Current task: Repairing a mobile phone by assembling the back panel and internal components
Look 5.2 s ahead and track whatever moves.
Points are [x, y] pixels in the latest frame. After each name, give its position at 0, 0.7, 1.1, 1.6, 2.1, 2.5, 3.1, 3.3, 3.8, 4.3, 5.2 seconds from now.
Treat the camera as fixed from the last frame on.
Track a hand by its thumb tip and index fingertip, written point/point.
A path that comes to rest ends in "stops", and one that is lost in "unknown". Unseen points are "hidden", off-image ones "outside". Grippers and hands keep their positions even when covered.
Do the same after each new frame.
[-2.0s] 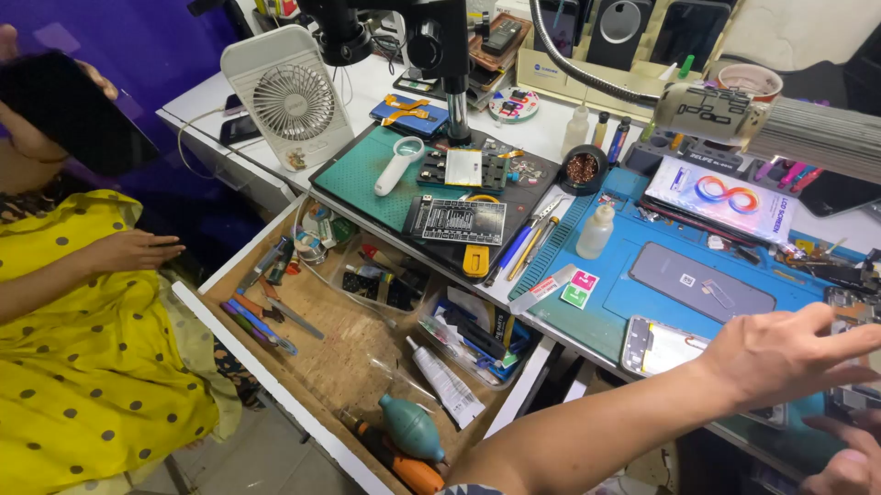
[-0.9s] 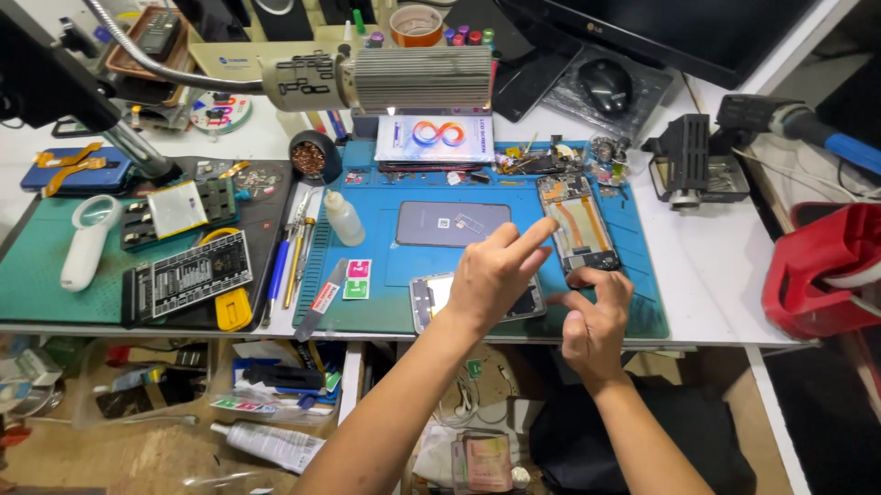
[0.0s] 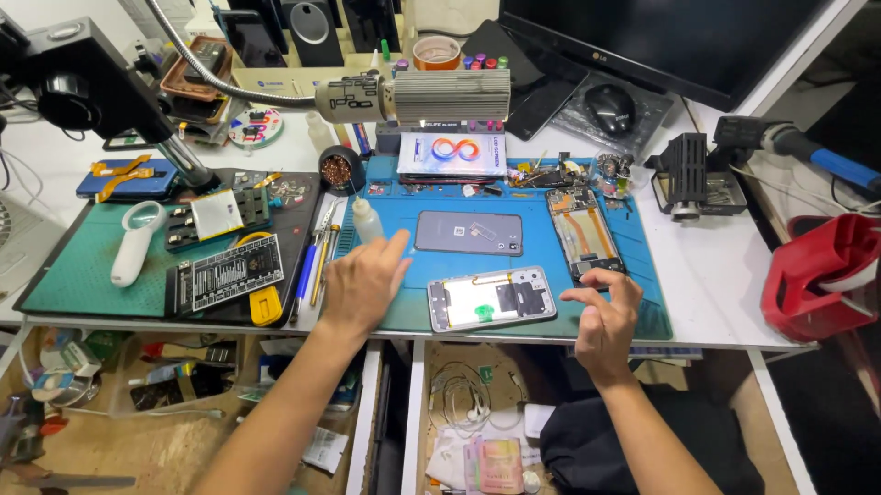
SIM tray with pink card: [483, 230] [480, 235] hidden hidden hidden [509, 336] [491, 330] [493, 330] stops
left hand: [409, 263]/[407, 239] [470, 240]/[477, 227] [472, 238]/[472, 232] [474, 237]/[478, 231] [495, 226]/[498, 221] [497, 315]/[508, 324] [499, 345]/[489, 315] [507, 355]/[496, 317] [504, 331]/[498, 294] [495, 312]/[513, 307] [506, 305]/[505, 299]
right hand: [591, 307]/[563, 301] [588, 308]/[563, 279] [592, 310]/[569, 285] [604, 304]/[577, 282] [586, 292]/[553, 274] [509, 310]/[502, 323] [509, 317]/[501, 331] [511, 315]/[503, 329] [507, 319]/[500, 331] [501, 324]/[497, 320] [509, 320]/[507, 318]

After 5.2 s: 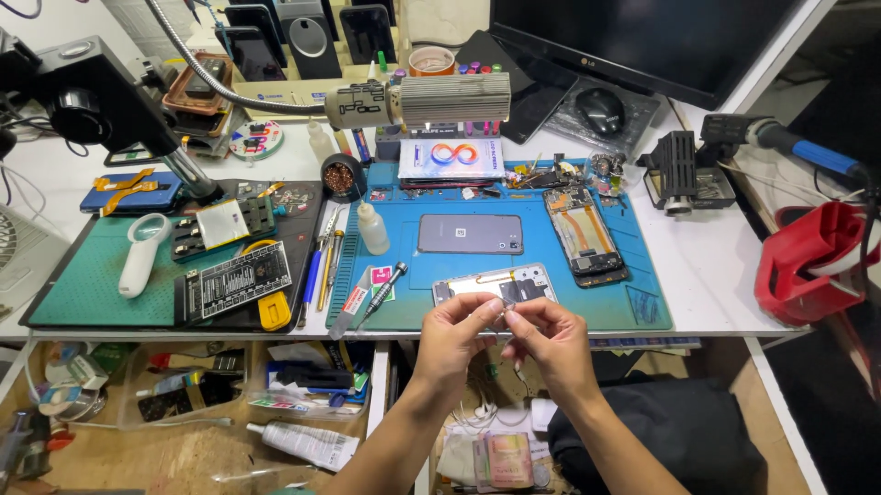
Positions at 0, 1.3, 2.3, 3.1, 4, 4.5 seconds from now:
SIM tray with pink card: [501, 323] [523, 308] [472, 284] [403, 310] [404, 321] [404, 321]
left hand: [506, 300]/[504, 296] [525, 319]/[515, 298] [473, 301]/[472, 284] [403, 318]/[401, 304] [400, 332]/[398, 319] [402, 333]/[398, 318]
right hand: [509, 316]/[507, 315] [541, 296]/[533, 307] [559, 296]/[536, 288] [551, 297]/[550, 275] stops

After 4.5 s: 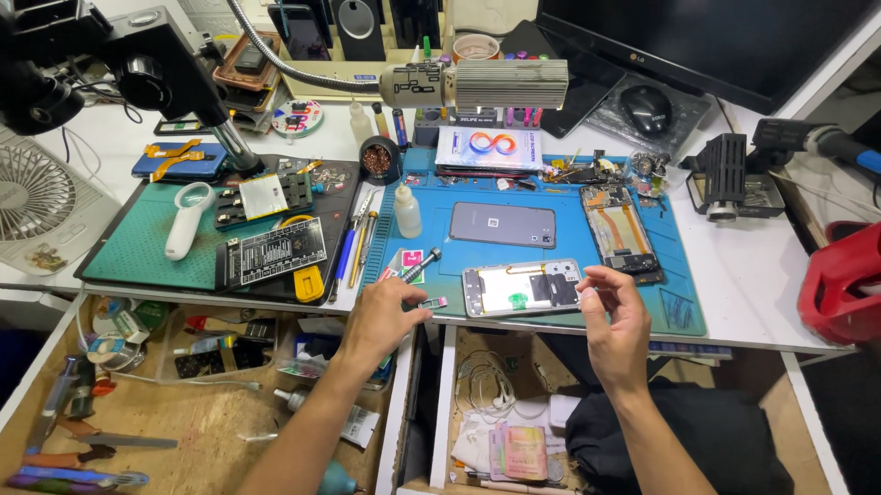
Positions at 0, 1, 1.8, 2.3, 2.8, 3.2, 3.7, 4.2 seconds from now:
opened smartphone body: [523, 287] [535, 288] [533, 283] [575, 278] [580, 299] [581, 314] [567, 304] [601, 289]
left hand: [429, 316]/[426, 300] [500, 327]/[524, 238] [512, 329]/[505, 260] [573, 341]/[524, 232] [450, 299]/[458, 272] [426, 307]/[429, 288] [514, 309]/[529, 310] [549, 304]/[561, 300]
right hand: [588, 290]/[587, 271] [634, 286]/[650, 263] [633, 286]/[654, 266] [581, 289]/[576, 264] [591, 296]/[591, 275] [586, 308]/[582, 293] [575, 299]/[583, 253] [620, 249]/[610, 223]

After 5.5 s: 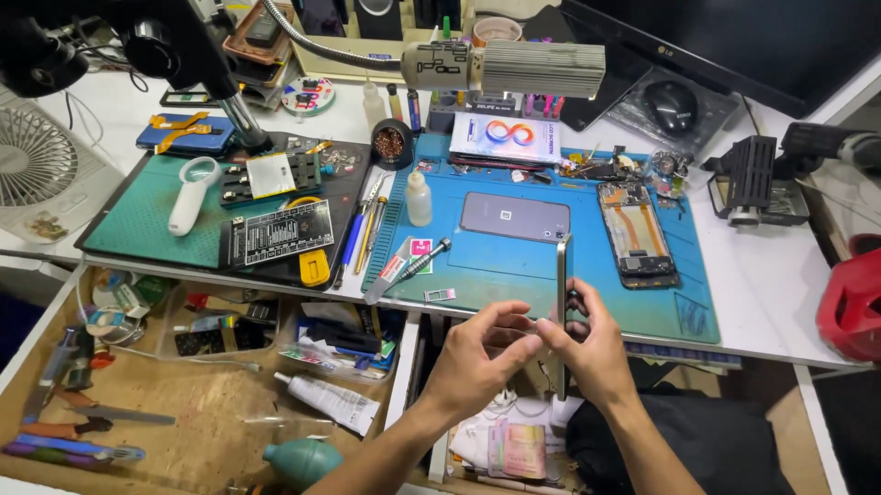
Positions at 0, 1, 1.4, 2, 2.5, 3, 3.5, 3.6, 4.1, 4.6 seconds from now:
opened smartphone body: [562, 319] [623, 309] [588, 308] [599, 296] [561, 321] [577, 299] [533, 336] [529, 341] [565, 316] [598, 288]
SIM tray with pink card: [439, 294] [439, 294] [439, 294] [439, 294] [439, 294] [439, 294] [440, 293] [440, 292] [439, 291] [451, 276]
left hand: [539, 341]/[532, 311] [540, 318]/[542, 301] [562, 337]/[564, 330] [584, 353]/[584, 346] [561, 372]/[520, 280] [515, 328]/[527, 281] [431, 301]/[429, 292] [435, 302]/[428, 292] [434, 295]/[426, 292] [441, 287]/[440, 280]
right hand: [542, 322]/[557, 281] [641, 315]/[587, 261] [600, 290]/[567, 297] [615, 292]/[588, 277] [561, 329]/[566, 291] [582, 309]/[582, 297] [530, 332]/[523, 331] [532, 339]/[510, 325] [572, 321]/[556, 301] [609, 300]/[581, 274]

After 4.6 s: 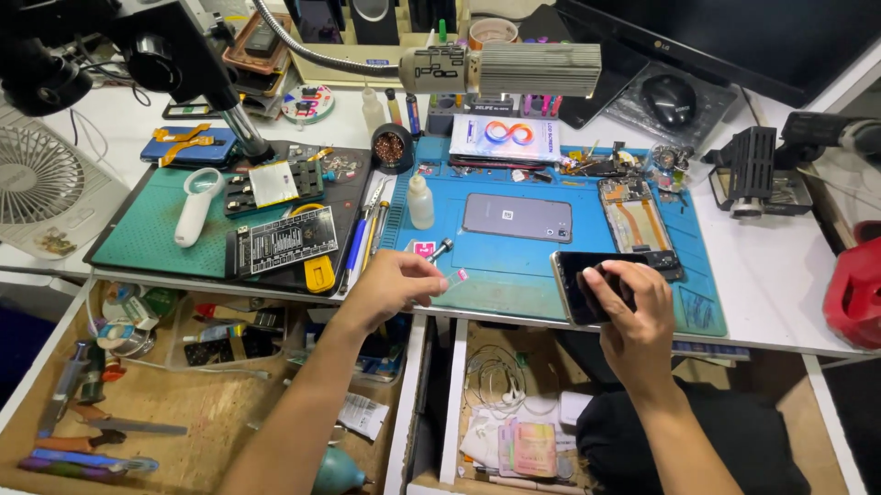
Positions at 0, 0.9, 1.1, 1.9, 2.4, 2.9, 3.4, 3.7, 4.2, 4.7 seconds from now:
opened smartphone body: [603, 286] [575, 295] [575, 295] [566, 297] [570, 308] [558, 304] [556, 305] [557, 311] [557, 309] [575, 294]
SIM tray with pink card: [456, 278] [522, 328] [521, 329] [507, 324] [534, 346] hidden hidden hidden hidden hidden
left hand: [446, 290]/[445, 282] [510, 334]/[502, 328] [510, 335]/[502, 329] [509, 308]/[502, 314] [522, 346]/[511, 268] [541, 366]/[476, 262] [537, 343]/[551, 327] [539, 358]/[565, 342] [538, 349]/[566, 328] [558, 354]/[596, 330]
right hand: [615, 297]/[586, 272] [587, 302]/[553, 284] [583, 302]/[551, 285] [566, 308]/[538, 286] [575, 322]/[557, 295] [577, 319]/[556, 290] [568, 320]/[559, 288] [564, 329]/[562, 294] [561, 328]/[561, 290] [577, 314]/[566, 283]

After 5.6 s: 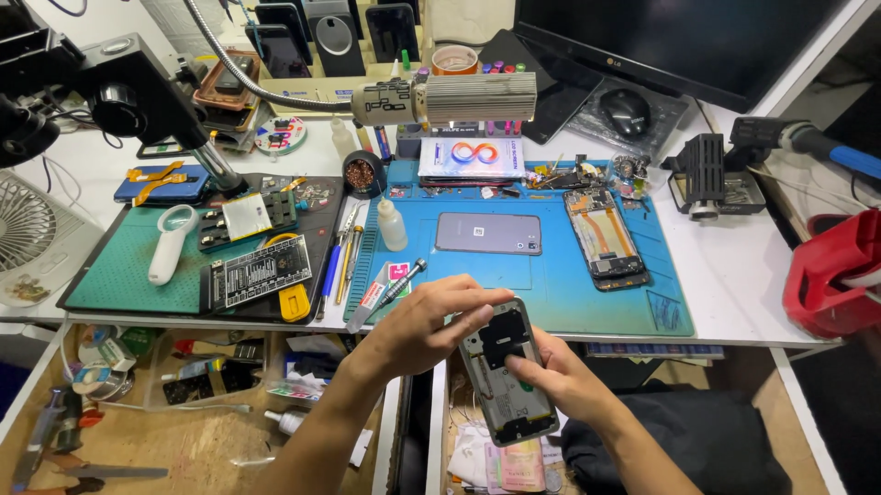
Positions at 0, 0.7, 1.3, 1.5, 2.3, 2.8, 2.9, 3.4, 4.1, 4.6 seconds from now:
opened smartphone body: [507, 371] [533, 334] [600, 287] [613, 280] [619, 282] [618, 280] [618, 281] [557, 312] [599, 312] [625, 310]
phone back panel, gold outside and gray inside: [487, 232] [487, 232] [494, 236] [489, 233] [478, 286] [469, 257] [470, 257] [519, 268] [572, 270] [600, 264]
left hand: [490, 313]/[515, 297] [484, 243]/[494, 201] [469, 264]/[500, 198] [480, 268]/[485, 194] [472, 323]/[459, 240] [453, 255]/[432, 225] [451, 253]/[434, 224] [483, 250]/[505, 234] [493, 295]/[489, 273] [439, 315]/[447, 316]
right hand: [508, 358]/[490, 333] [531, 320]/[524, 315] [637, 299]/[622, 243] [657, 291]/[636, 244] [653, 287]/[632, 254] [654, 287]/[632, 252] [652, 286]/[630, 253] [582, 289]/[548, 279] [605, 285]/[603, 308] [633, 283]/[629, 299]

